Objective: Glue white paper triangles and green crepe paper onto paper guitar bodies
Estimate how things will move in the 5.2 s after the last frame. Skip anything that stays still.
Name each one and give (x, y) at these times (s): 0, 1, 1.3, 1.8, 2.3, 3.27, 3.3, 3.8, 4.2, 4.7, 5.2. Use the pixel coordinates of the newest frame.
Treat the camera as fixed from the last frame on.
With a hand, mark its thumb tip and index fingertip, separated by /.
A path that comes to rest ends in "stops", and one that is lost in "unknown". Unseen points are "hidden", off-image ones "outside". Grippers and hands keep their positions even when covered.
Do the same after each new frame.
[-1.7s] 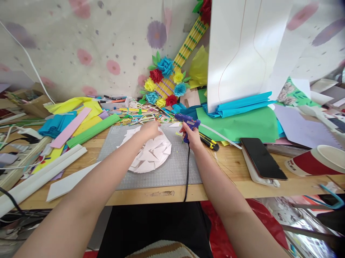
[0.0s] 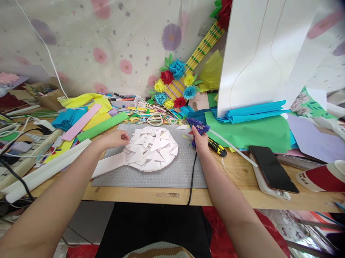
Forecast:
blue hot glue gun: (198, 127) (206, 124) (206, 124) (204, 123) (186, 130) (188, 129) (188, 129) (186, 130) stops
small white paper triangle: (182, 127) (182, 127) (185, 126) (180, 118) (161, 126) (163, 128) stops
left hand: (131, 143)/(129, 142) (180, 129)/(178, 126) (185, 129)/(181, 125) (181, 121)/(180, 123) (159, 125)/(162, 127) (160, 129)/(163, 130) stops
right hand: (193, 126)/(191, 133) (200, 123)/(197, 130) (201, 123)/(198, 129) (200, 123)/(196, 129) (183, 133)/(183, 140) (183, 131)/(186, 138) (183, 131)/(185, 138) (181, 133)/(185, 140) stops

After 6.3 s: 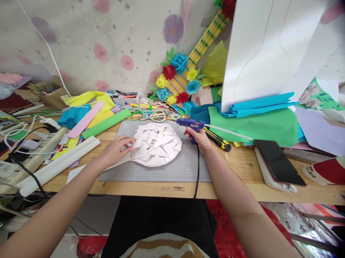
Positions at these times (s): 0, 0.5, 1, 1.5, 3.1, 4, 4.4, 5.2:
blue hot glue gun: (191, 125) (191, 125) (191, 125) (191, 125) (193, 123) (198, 121) stops
white paper guitar body: (152, 146) (152, 146) (152, 146) (152, 146) (158, 146) (164, 149) (157, 142) (145, 129)
left hand: (136, 149)/(137, 142) (136, 150)/(135, 145) (131, 148)/(133, 143) (135, 150)/(136, 145) (151, 122)/(146, 127) (155, 126)/(155, 130) unknown
right hand: (187, 128)/(186, 133) (186, 128)/(186, 133) (186, 128)/(186, 133) (186, 128)/(185, 133) (189, 122)/(189, 127) (194, 120)/(192, 125) stops

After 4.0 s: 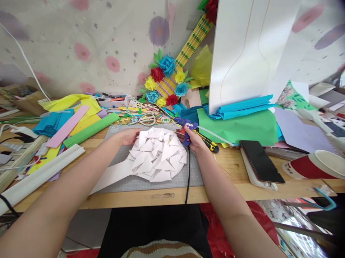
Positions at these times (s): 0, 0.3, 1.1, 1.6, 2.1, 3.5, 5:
blue hot glue gun: (187, 125) (187, 125) (187, 124) (189, 125) (190, 125) (180, 126) (144, 120)
white paper guitar body: (154, 156) (147, 148) (135, 134) (134, 138) stops
white paper triangle: hidden (157, 152) (157, 152) (157, 152) (161, 153) (124, 120) (123, 128)
right hand: (183, 124)/(182, 129) (183, 125)/(182, 128) (183, 125)/(181, 127) (184, 123)/(184, 129) (185, 124)/(184, 130) (175, 130)/(175, 134) (139, 125)/(143, 128)

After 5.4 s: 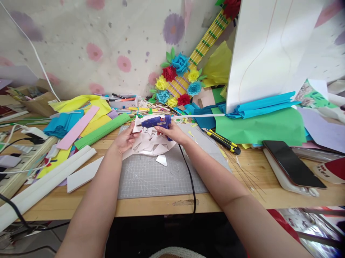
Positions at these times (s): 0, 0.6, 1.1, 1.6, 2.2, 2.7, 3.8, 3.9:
blue hot glue gun: (158, 122) (159, 122) (175, 110) (175, 108) (183, 106) (186, 105) (200, 106) (202, 105)
left hand: (135, 121)/(139, 125) (133, 119)/(137, 125) (139, 127)/(133, 127) (141, 127)/(135, 128) (133, 128)/(134, 121) (135, 130)/(138, 125) (163, 166)/(167, 156) (162, 166)/(165, 158)
right hand: (154, 127)/(158, 132) (156, 128)/(158, 129) (169, 112)/(172, 120) (170, 111)/(172, 120) (177, 106)/(178, 116) (181, 105)/(182, 115) (193, 108)/(196, 114) (195, 106)/(198, 113)

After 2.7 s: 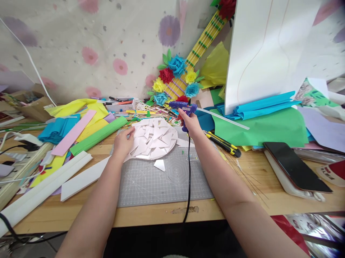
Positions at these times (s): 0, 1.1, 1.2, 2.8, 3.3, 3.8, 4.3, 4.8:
blue hot glue gun: (184, 108) (198, 108) (200, 107) hidden (176, 114) (180, 112) (182, 111) (180, 113)
blunt white paper triangle: (160, 165) (161, 165) (160, 165) (140, 130) (130, 123) (142, 126) (145, 125) (145, 126)
left hand: (132, 134)/(135, 128) (161, 171)/(165, 160) (160, 171)/(164, 162) (137, 131)/(142, 131) (134, 125)/(132, 124) (147, 129)/(140, 130) (142, 127)/(147, 123) (143, 130)/(147, 126)
right hand: (178, 108)/(179, 118) (191, 110)/(194, 117) (193, 109)/(197, 116) unknown

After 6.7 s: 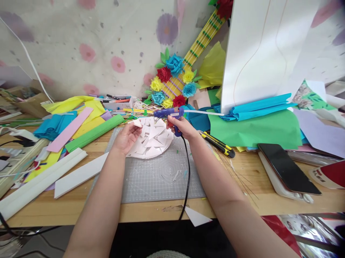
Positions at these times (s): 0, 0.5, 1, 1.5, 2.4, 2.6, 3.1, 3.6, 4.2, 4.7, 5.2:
blue hot glue gun: (170, 113) (163, 120) (170, 113) (171, 115) (178, 113) (178, 111) (168, 118) (169, 117) (159, 124) (165, 119) (161, 124)
small white paper scrap: (137, 123) (141, 124) (140, 123) (147, 130) hidden hidden hidden hidden hidden hidden hidden
long white paper triangle: (197, 217) (197, 217) (197, 217) (197, 217) (206, 219) (175, 145) (133, 131) (130, 125) (137, 132) stops
left hand: (135, 123)/(137, 122) (138, 124)/(139, 125) (136, 123)/(141, 122) (150, 134)/(150, 124) (204, 218)/(204, 217) (171, 145)/(175, 144) (128, 130)/(130, 126) (130, 126)/(129, 125) (135, 131)/(136, 127) (136, 133)/(140, 128) (137, 133)/(140, 130)
right hand: (167, 116)/(169, 125) (161, 124)/(166, 132) (166, 115)/(168, 124) (167, 117)/(169, 124) (173, 112)/(175, 119) (174, 112)/(175, 119) (164, 123)/(166, 129) (166, 122)/(168, 128) (156, 130)/(164, 135) (162, 124)/(168, 129) (159, 130)/(164, 132)

